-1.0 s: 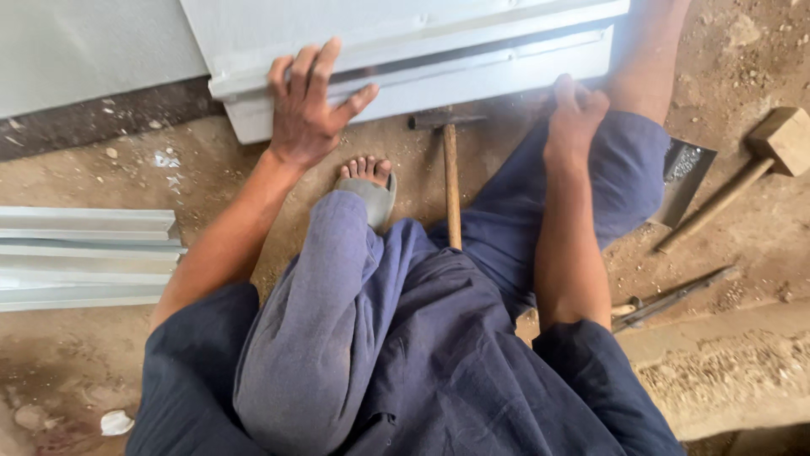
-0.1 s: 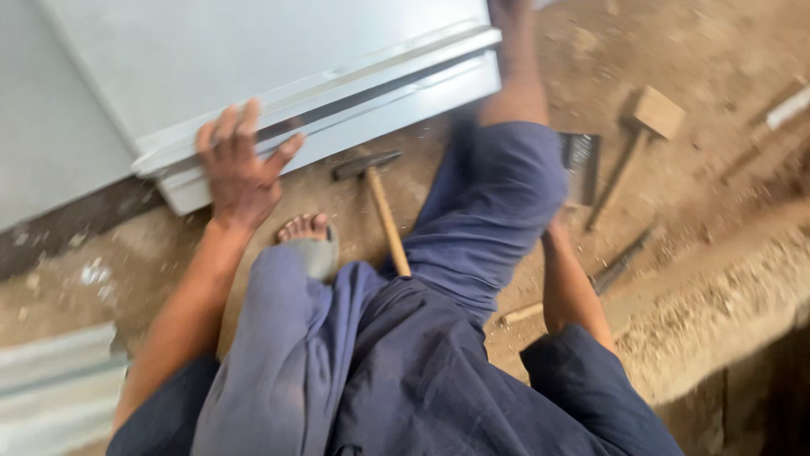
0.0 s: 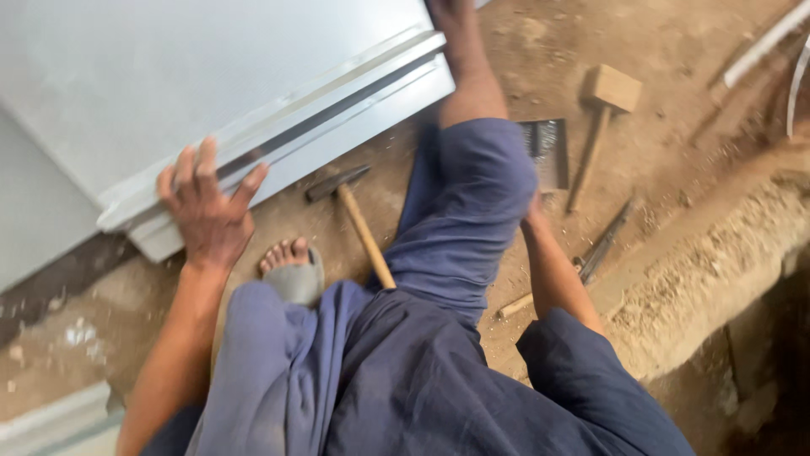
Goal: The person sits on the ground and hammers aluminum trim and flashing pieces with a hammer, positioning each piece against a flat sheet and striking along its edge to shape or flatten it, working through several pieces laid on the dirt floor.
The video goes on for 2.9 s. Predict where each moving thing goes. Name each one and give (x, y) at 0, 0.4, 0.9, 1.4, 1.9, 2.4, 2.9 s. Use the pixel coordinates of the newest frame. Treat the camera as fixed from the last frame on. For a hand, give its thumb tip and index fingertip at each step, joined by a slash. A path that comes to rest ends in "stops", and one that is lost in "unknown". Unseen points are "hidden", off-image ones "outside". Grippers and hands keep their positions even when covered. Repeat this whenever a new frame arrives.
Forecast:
metal hammer with wooden handle: (358, 223) (358, 223) (358, 223) (358, 223) (358, 223) (358, 223) (387, 217)
sheet metal panel with folded trim edge: (238, 95) (238, 95) (238, 95) (238, 95) (256, 133) (245, 148) (253, 145)
left hand: (228, 185)/(264, 168) (234, 182)/(262, 171) (260, 168)/(289, 160) (259, 164)/(292, 154) (252, 166)/(292, 151) (250, 166)/(290, 150) (257, 169)/(293, 161)
right hand: (494, 171)/(499, 154) (497, 179)/(508, 154) (531, 131)/(525, 152) (354, 168)/(347, 166) (337, 168)/(335, 162) (353, 163)/(353, 155) (415, 250)/(402, 244)

